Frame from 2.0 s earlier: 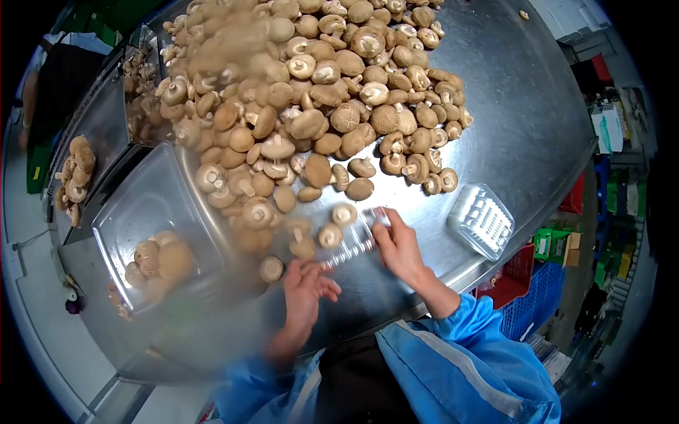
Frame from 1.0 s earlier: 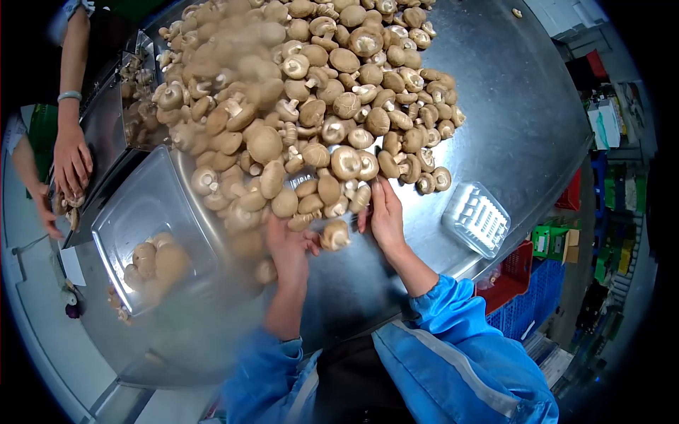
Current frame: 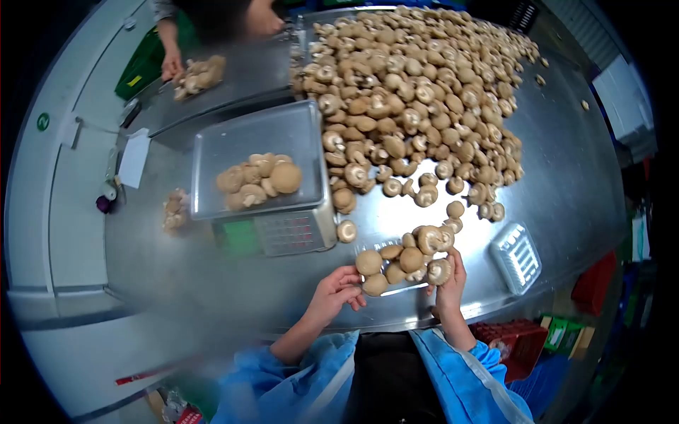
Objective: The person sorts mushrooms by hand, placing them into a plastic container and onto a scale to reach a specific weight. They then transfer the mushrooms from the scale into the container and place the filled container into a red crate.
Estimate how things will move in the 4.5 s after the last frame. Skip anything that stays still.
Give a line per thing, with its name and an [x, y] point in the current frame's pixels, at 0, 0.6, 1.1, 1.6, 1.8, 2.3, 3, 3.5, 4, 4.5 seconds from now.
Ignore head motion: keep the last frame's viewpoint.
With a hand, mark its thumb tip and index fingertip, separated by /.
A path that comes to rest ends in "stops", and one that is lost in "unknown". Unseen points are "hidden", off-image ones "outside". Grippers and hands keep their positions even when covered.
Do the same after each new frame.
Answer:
clear plastic tray of mushrooms: [258, 181] [258, 181] [259, 182] [226, 170] [197, 163] [189, 115] [189, 97] stops
clear plastic tray of mushrooms: [405, 263] [372, 256] [334, 248] [308, 212] [288, 185] [271, 179] stops
brown shiitake mushroom: [433, 306] [433, 306] [433, 306] [433, 306] [431, 302] [426, 293] [420, 281] [420, 289] [419, 297] [407, 306]
left hand: [356, 289]/[360, 268] [223, 204]/[220, 195] [227, 193]/[223, 193] [203, 208]/[201, 192] [188, 204]/[180, 186] [170, 145]/[172, 142] [173, 165]/[180, 162] [173, 177]/[176, 171] [203, 175]/[204, 165] [222, 181]/[218, 164]
right hand: [452, 255]/[441, 247] [426, 252]/[415, 242] [390, 241]/[382, 231] [361, 203]/[355, 193] [337, 179]/[330, 171] [308, 179]/[312, 172] [421, 288]/[426, 268] [444, 309]/[446, 295] [419, 304]/[425, 288] [400, 305]/[407, 294]

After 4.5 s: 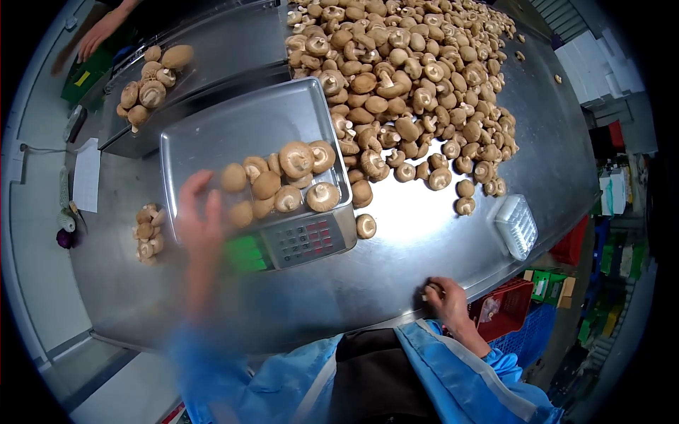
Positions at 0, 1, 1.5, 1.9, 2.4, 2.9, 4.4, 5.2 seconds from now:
brown shiitake mushroom: [434, 290] [373, 229] [322, 179] [322, 179] [322, 179] hidden hidden hidden
left hand: [216, 196]/[205, 173] [274, 167]/[269, 147] [234, 196]/[229, 168] [384, 282]/[374, 255] [400, 236]/[374, 211] [429, 218]/[398, 194] [480, 235]/[480, 221] [462, 283]/[467, 270]
right hand: [429, 291]/[433, 279] [276, 180]/[282, 135] [384, 186]/[387, 160] [387, 203]/[386, 179] [333, 149]/[331, 115] [430, 178]/[424, 150] [520, 249]/[539, 224] [517, 251]/[535, 224]

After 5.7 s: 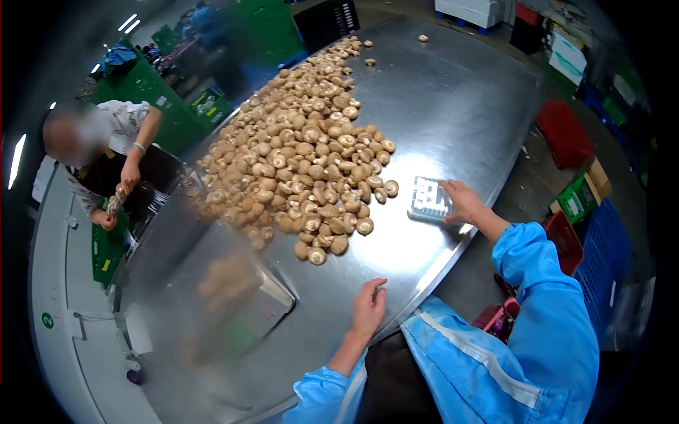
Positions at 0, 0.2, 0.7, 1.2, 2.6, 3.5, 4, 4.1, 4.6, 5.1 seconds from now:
clear plastic tray of mushrooms: hidden hidden hidden hidden [436, 189] [348, 273] [313, 220] [312, 219] [313, 233] [251, 254]
left hand: [383, 290]/[384, 280] [383, 291]/[385, 282] [373, 294]/[374, 286] [382, 287]/[385, 281] [367, 293]/[366, 284] [327, 288]/[327, 286] [294, 234]/[291, 227] [294, 235]/[290, 228] [294, 258]/[288, 248] [244, 289]/[236, 273]
right hand: [447, 221]/[441, 183] [447, 221]/[442, 184] [448, 220]/[444, 188] [447, 218]/[446, 180] [439, 211]/[437, 192] [376, 264]/[369, 257] [335, 214]/[330, 216] [336, 215]/[331, 217] [343, 234]/[340, 230] [288, 248]/[285, 236]

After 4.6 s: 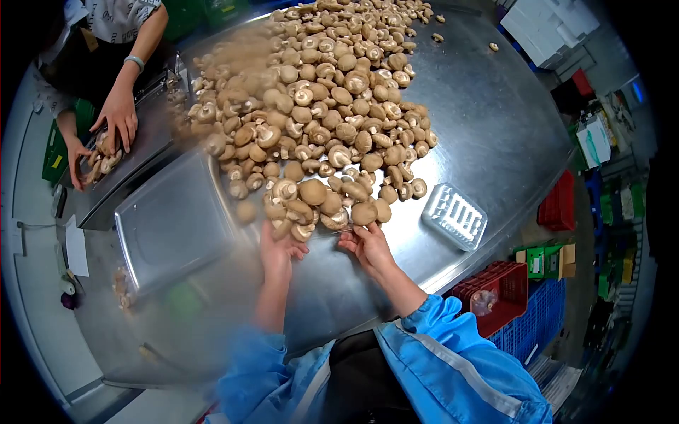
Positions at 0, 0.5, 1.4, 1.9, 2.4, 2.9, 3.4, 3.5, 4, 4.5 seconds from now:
clear plastic tray of mushrooms: [318, 208] [236, 219] [171, 240] [178, 239] stops
clear plastic tray of mushrooms: hidden hidden hidden hidden hidden hidden hidden [463, 219] [416, 296] [404, 280]
brown shiitake mushroom: hidden [372, 267] [372, 267] [372, 267] [372, 267] [372, 267] [360, 212] [388, 216] stops
left hand: [285, 231]/[280, 214] [217, 263]/[208, 235] [134, 265]/[129, 251] [167, 233]/[161, 218] [140, 282]/[138, 270] [245, 310]/[248, 300] [371, 237]/[369, 221] [372, 223]/[371, 211] [403, 276]/[416, 250] [377, 288]/[374, 280]
right hand: [355, 223]/[350, 215] [291, 229]/[289, 207] [222, 236]/[224, 207] [183, 234]/[182, 208] [267, 236]/[271, 204] [451, 238]/[467, 197] [450, 236]/[467, 205] [453, 236]/[469, 205] [422, 323]/[411, 277] [435, 285]/[432, 271]

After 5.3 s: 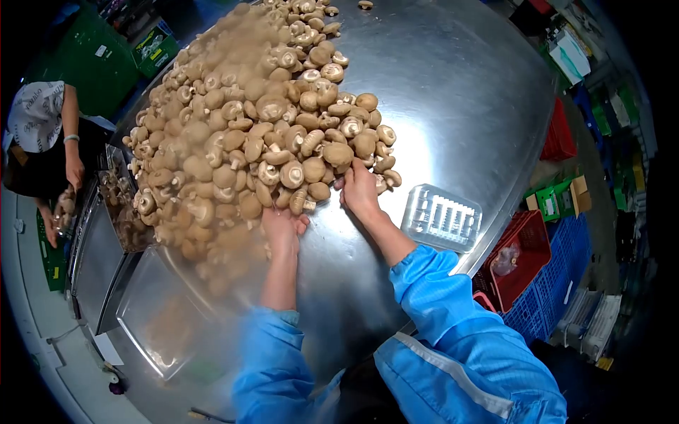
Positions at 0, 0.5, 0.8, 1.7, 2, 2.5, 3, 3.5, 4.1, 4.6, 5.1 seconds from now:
clear plastic tray of mushrooms: [311, 183] [325, 212] [343, 257] [379, 303] [373, 299] [363, 303] [363, 303] [358, 292] [287, 332] [174, 340] [164, 338]
brown shiitake mushroom: hidden hidden hidden [293, 317] [293, 317] [287, 312] [340, 324] [334, 316] [275, 352] hidden hidden
left hand: [284, 206]/[284, 193] [298, 238]/[287, 224] [315, 284]/[303, 267] [376, 320]/[377, 297] [378, 318]/[374, 294] [299, 310]/[271, 297] [352, 327]/[331, 307] [335, 330]/[327, 319] [277, 368]/[267, 360] [174, 364]/[167, 359] [148, 362]/[132, 353]
right hand: [349, 170]/[342, 164] [369, 204]/[362, 189] [389, 246]/[380, 232] [409, 312]/[417, 286] [395, 316]/[403, 302] [402, 309]/[407, 297] [409, 296]/[408, 289] [397, 274]/[392, 262] [323, 310]/[319, 302] [191, 330]/[195, 324] [184, 306]/[178, 296]

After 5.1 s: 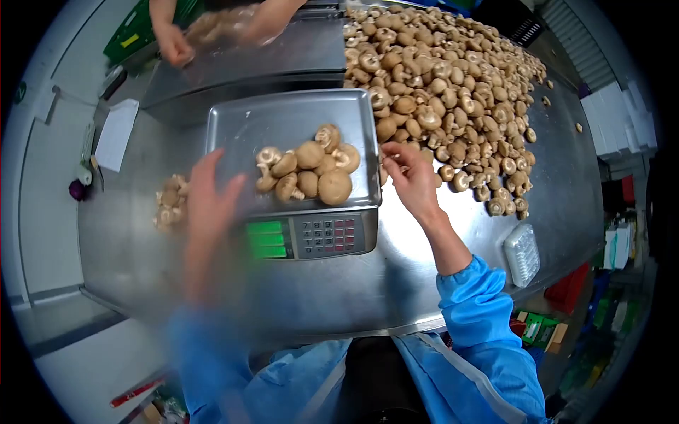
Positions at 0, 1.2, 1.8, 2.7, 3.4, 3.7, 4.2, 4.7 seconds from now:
clear plastic tray of mushrooms: [307, 170] [322, 161] [309, 160] stops
clear plastic tray: hidden hidden hidden hidden [543, 261] [472, 290] [433, 247] [461, 158]
left hand: [238, 178]/[220, 151] [327, 198]/[320, 139] [403, 304]/[402, 283] [440, 264]/[438, 246] [433, 285]/[434, 259] [454, 279]/[452, 266] [409, 249]/[404, 244] [439, 167]/[439, 159]
right hand: [386, 161]/[384, 149] [388, 162]/[390, 142] [517, 277]/[540, 254] [515, 276]/[538, 250] [541, 278]/[547, 268] [497, 286]/[487, 281] [458, 258]/[456, 245] [482, 167]/[477, 167]

